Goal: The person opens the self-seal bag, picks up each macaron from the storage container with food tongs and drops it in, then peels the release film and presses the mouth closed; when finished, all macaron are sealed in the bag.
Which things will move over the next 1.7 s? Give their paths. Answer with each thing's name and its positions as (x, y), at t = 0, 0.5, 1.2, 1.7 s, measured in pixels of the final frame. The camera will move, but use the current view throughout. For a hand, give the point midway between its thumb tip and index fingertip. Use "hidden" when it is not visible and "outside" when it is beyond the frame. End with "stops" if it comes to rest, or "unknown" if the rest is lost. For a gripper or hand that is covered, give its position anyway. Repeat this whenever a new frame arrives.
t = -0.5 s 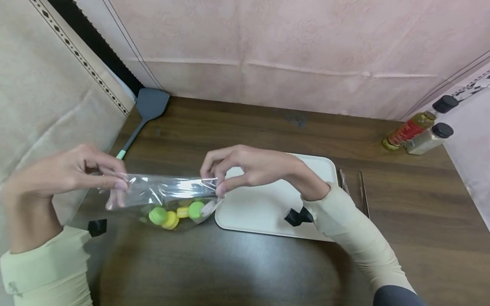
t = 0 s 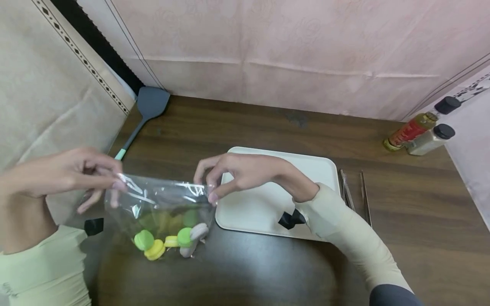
clear self-seal bag of macarons: (164, 216) (179, 186) (182, 184) (184, 184)
left hand: (118, 189) (152, 154) (159, 154) (161, 154)
right hand: (211, 203) (217, 161) (222, 158) (222, 158)

